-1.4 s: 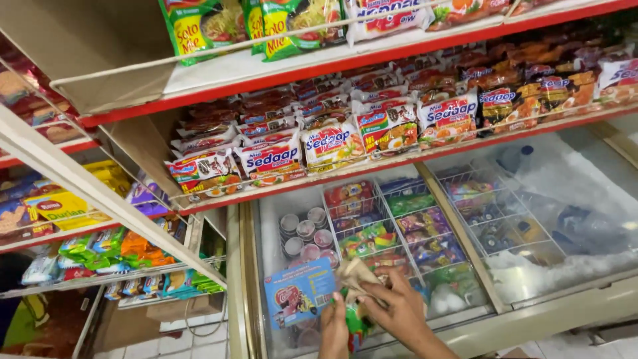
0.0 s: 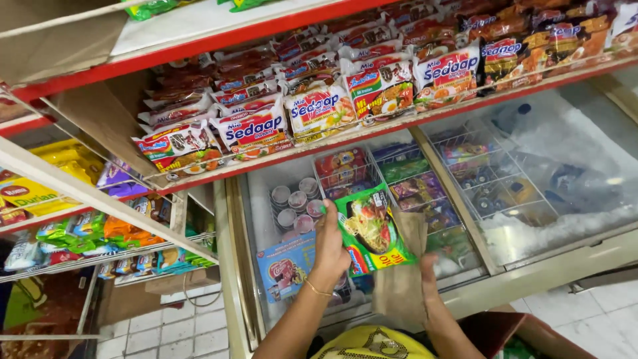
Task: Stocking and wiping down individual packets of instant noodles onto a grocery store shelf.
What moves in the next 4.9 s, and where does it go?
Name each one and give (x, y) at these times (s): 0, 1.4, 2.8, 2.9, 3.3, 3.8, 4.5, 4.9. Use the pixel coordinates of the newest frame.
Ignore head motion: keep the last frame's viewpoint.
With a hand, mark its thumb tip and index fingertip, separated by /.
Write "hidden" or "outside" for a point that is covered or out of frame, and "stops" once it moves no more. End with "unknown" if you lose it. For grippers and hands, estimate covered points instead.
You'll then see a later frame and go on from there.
green instant noodle packet: (371, 231) (350, 232) (372, 271) (373, 266) (365, 251) (354, 244) (337, 235) (361, 243)
beige wiping cloth: (401, 279) (373, 292) (360, 226) (362, 212) (417, 191) (403, 200) (414, 235) (396, 236)
left hand: (325, 203)/(346, 207) (321, 227)/(341, 218) (367, 285)/(366, 252) (364, 284)/(364, 238) (354, 279)/(352, 242) (347, 258)/(342, 231) (330, 247)/(327, 236) (351, 275)/(350, 226)
right hand: (433, 258)/(433, 246) (392, 319)/(380, 303) (373, 237)/(363, 230) (377, 228)/(370, 216) (410, 219)/(414, 209) (402, 221)/(405, 211) (421, 250)/(409, 239) (401, 256)/(392, 240)

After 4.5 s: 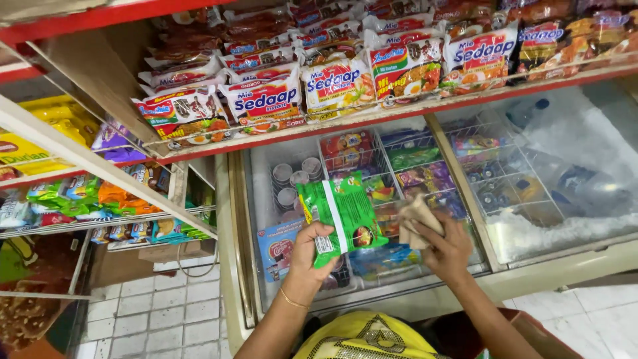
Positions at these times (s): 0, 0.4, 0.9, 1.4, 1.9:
green instant noodle packet: (340, 216) (365, 226) (366, 241) (371, 219) (391, 232)
beige wiping cloth: (419, 221) (403, 222) (385, 222) (394, 225) (405, 283)
left hand: (331, 228)/(329, 216) (352, 258)/(354, 208) (365, 265)/(364, 209) (358, 227)/(357, 196) (368, 235)/(367, 219)
right hand: (424, 237)/(413, 225) (405, 243)/(399, 226) (391, 232)/(382, 222) (372, 258)/(394, 216) (415, 253)/(406, 228)

